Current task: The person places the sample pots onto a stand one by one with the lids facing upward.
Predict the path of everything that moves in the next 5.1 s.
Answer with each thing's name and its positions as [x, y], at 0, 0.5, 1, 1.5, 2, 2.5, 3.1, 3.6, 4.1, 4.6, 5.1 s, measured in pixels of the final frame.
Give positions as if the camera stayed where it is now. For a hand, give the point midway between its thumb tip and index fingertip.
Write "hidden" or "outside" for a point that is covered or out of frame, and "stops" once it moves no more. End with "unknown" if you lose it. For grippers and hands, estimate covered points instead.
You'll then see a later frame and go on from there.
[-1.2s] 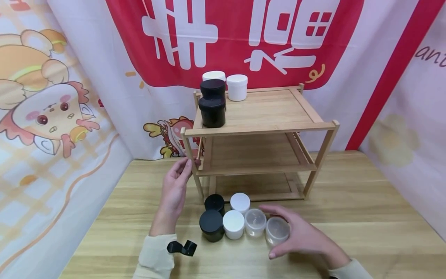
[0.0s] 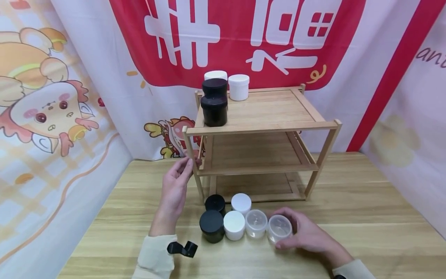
clear plastic sample pot: [279, 229] [279, 227] [280, 222] [284, 209] [284, 186] [280, 161] [274, 137] [272, 122] [264, 110] [256, 104] [252, 98]
right hand: [269, 230] [272, 227] [272, 222] [275, 206] [276, 180] [272, 156] [267, 128] [265, 113] [258, 104] [251, 100] [248, 95]

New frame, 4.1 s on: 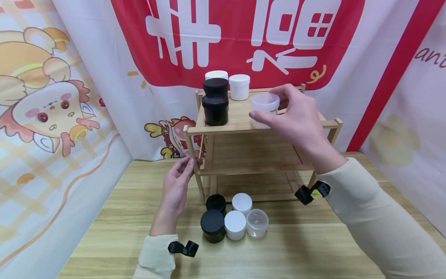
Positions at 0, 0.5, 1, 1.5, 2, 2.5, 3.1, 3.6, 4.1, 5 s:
clear plastic sample pot: [265, 109] [257, 103] [253, 98] [250, 95] [248, 94] [247, 94] [245, 94] [243, 94] [241, 95] [240, 97]
right hand: [258, 103] [252, 99] [248, 94] [245, 93] [244, 92] [244, 94] [242, 94] [240, 95] [237, 96] [260, 92]

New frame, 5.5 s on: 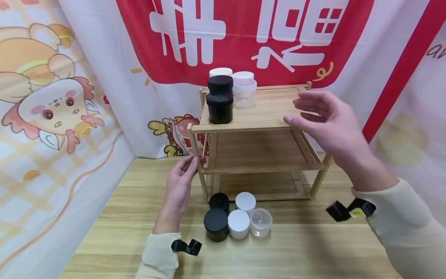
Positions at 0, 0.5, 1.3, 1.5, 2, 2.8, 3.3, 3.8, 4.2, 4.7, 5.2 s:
right hand: [288, 104] [290, 147] [271, 183] [269, 186] [257, 192] [246, 205] [246, 202] [247, 200] [253, 209] [253, 220] [253, 221]

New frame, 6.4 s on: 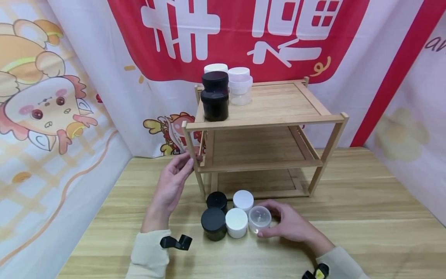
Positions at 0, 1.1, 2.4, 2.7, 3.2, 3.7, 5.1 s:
clear plastic sample pot: [259, 220] [269, 199] [272, 176] [270, 170] [265, 148] [259, 128] [242, 104]
right hand: [253, 220] [263, 199] [265, 172] [263, 164] [259, 143] [252, 120] [237, 97]

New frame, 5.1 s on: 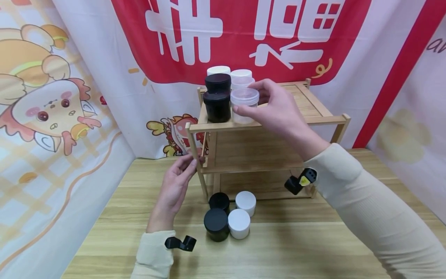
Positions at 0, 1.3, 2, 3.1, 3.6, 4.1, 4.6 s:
right hand: [240, 98] [241, 98] [241, 100] [274, 98] [283, 127] [281, 154] [272, 164]

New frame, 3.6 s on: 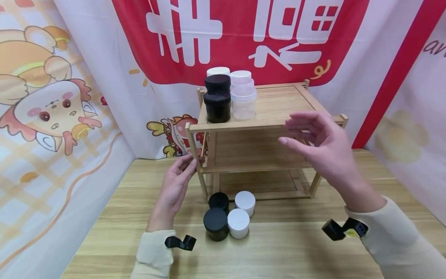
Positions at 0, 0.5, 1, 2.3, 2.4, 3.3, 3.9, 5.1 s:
right hand: [282, 126] [280, 153] [271, 164] [250, 187] [248, 187] [240, 194] [237, 199] [241, 198]

